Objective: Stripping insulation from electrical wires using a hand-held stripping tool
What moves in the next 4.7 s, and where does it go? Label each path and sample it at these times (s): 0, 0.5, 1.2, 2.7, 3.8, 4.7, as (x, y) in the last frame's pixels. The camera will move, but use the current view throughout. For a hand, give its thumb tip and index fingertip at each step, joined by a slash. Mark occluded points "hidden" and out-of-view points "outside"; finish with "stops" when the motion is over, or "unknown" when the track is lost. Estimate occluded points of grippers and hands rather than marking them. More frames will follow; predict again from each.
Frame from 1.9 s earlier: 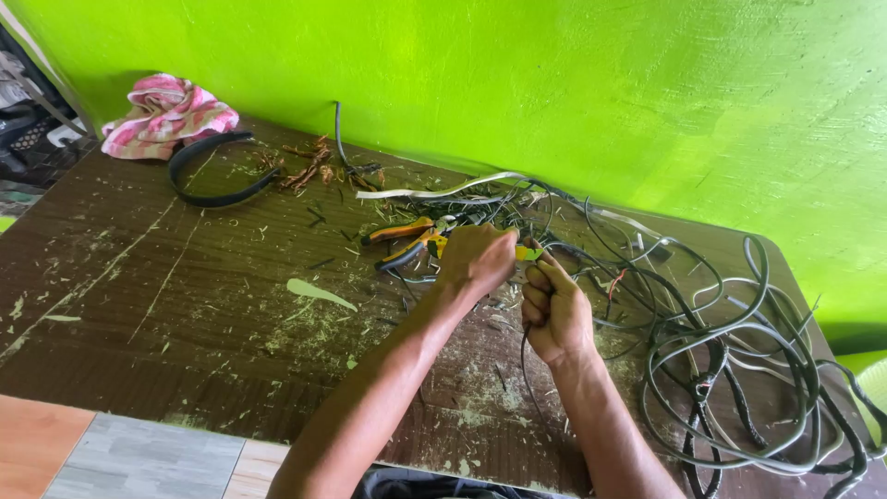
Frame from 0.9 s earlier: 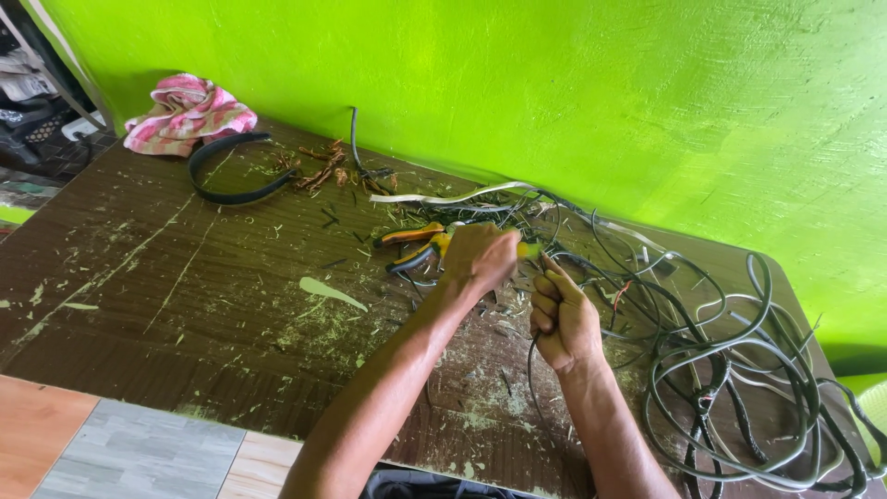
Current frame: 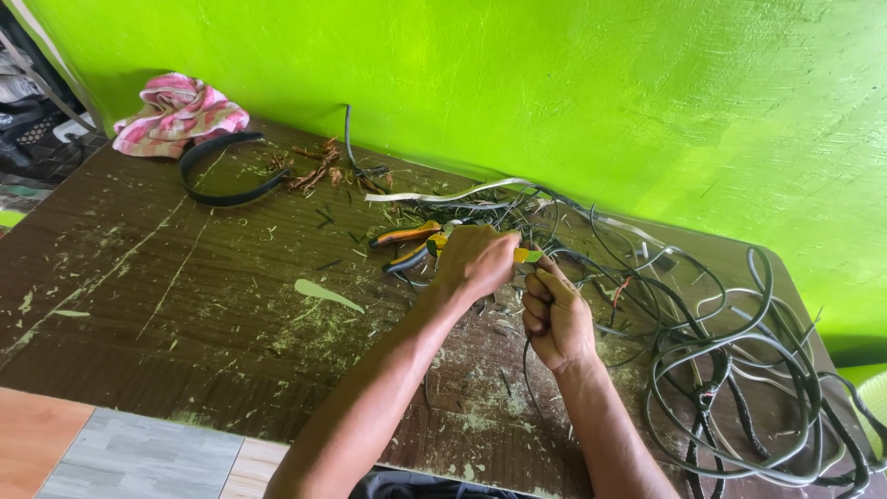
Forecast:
yellow utility knife: (520, 255) (521, 253) (510, 239) (523, 256) (524, 258) (497, 230)
left hand: (503, 235)/(505, 257) (495, 226)/(507, 254) (515, 239)/(520, 230) (503, 237)/(504, 257) (505, 247)/(503, 268) (481, 239)/(478, 242)

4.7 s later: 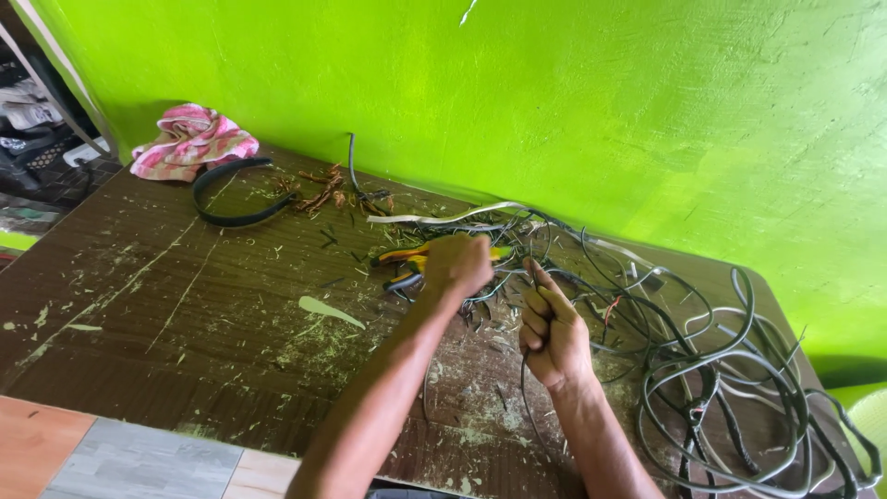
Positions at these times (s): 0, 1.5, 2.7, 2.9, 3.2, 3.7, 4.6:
yellow utility knife: (495, 252) (521, 280) (515, 271) (502, 255) (490, 254) (510, 272) (512, 272)
left hand: (480, 261)/(477, 263) (504, 249)/(505, 281) (496, 253)/(499, 270) (486, 261)/(484, 270) (477, 256)/(485, 259) (493, 256)/(498, 276) (490, 251)/(504, 267)

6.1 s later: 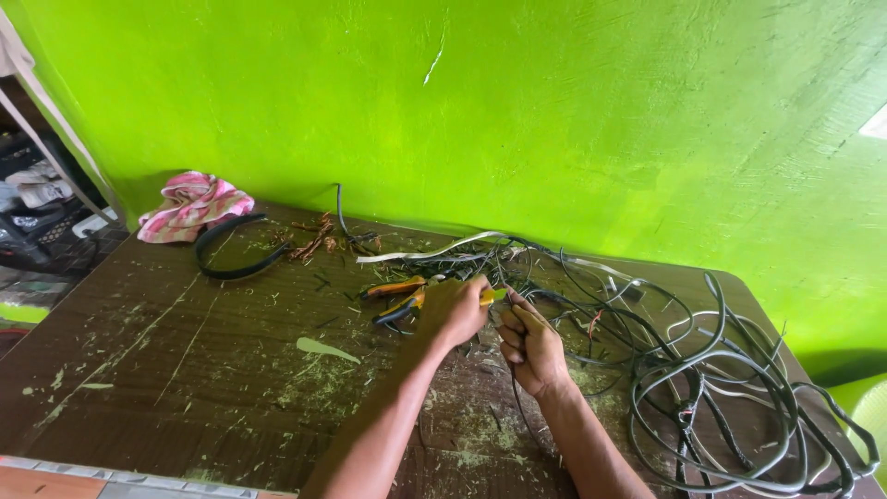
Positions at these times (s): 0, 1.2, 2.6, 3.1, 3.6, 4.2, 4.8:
left hand: (482, 302)/(484, 300) (471, 282)/(474, 300) (476, 305)/(483, 306) (483, 284)/(488, 274) (478, 276)/(485, 276) (471, 278)/(484, 270) (472, 285)/(489, 281)

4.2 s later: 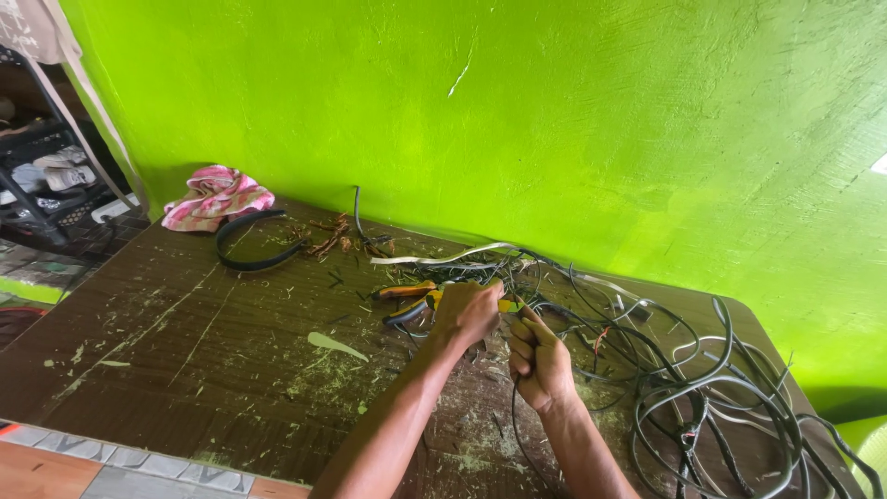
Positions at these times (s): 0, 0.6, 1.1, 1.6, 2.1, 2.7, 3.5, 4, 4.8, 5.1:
yellow utility knife: (503, 305) (508, 311) (503, 304) (471, 280) (492, 301) (498, 302) (493, 298) (511, 314) (511, 306) (512, 306)
left hand: (482, 288)/(495, 282) (483, 294)/(499, 292) (486, 295)/(493, 301) (462, 283)/(471, 280) (481, 304)/(489, 301) (482, 286)/(486, 298) (476, 300)/(494, 290) (488, 290)/(502, 305) (492, 283)/(501, 287) (489, 285)/(501, 284)

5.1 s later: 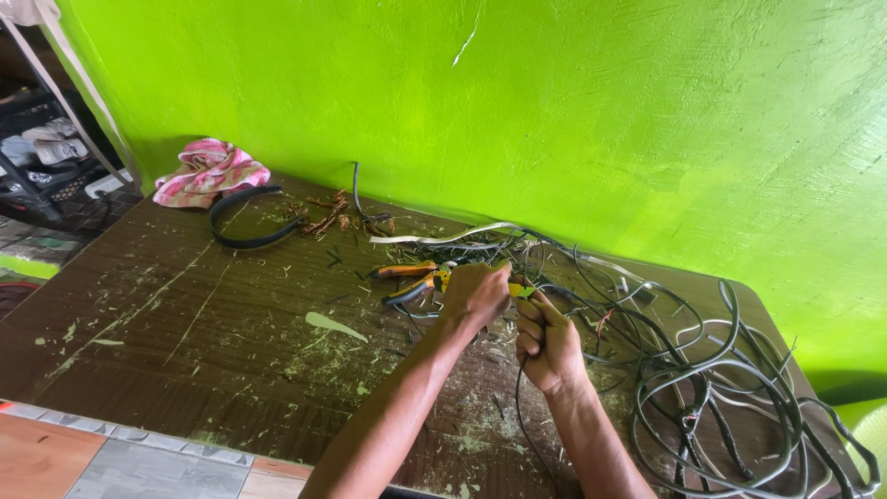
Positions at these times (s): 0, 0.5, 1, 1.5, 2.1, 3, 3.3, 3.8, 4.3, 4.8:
left hand: (491, 268)/(503, 266) (491, 272)/(507, 269) (499, 267)/(502, 289) (505, 265)/(504, 294) (491, 271)/(502, 289) (498, 282)/(501, 293) (498, 276)/(500, 298) (493, 272)/(504, 290) (500, 268)/(503, 296) (495, 274)/(501, 275)

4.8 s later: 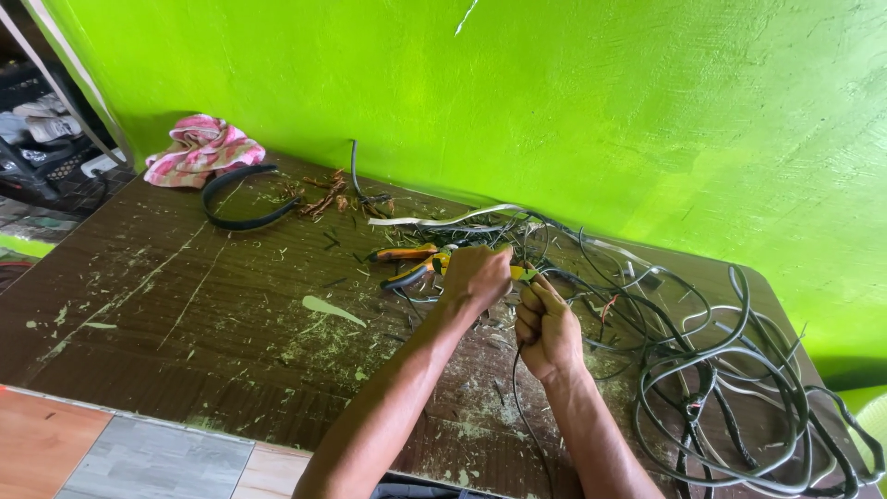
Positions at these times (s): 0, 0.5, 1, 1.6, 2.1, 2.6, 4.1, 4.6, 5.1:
yellow utility knife: (516, 272) (495, 253) (505, 270) (503, 267) (472, 246) (484, 247) (510, 268) (509, 266) (517, 273)
left hand: (497, 256)/(504, 257) (489, 256)/(500, 248) (486, 265)/(495, 268) (482, 245)/(491, 257) (472, 249)/(479, 244) (494, 244)/(492, 246) (489, 249)/(499, 273) (485, 252)/(503, 263) (501, 265)/(497, 281)
right hand: (534, 291)/(529, 271) (539, 284)/(528, 256) (530, 288)/(520, 260) (529, 288)/(523, 264) (529, 286)/(519, 257) (517, 289)/(505, 261) (534, 287)/(528, 265) stops

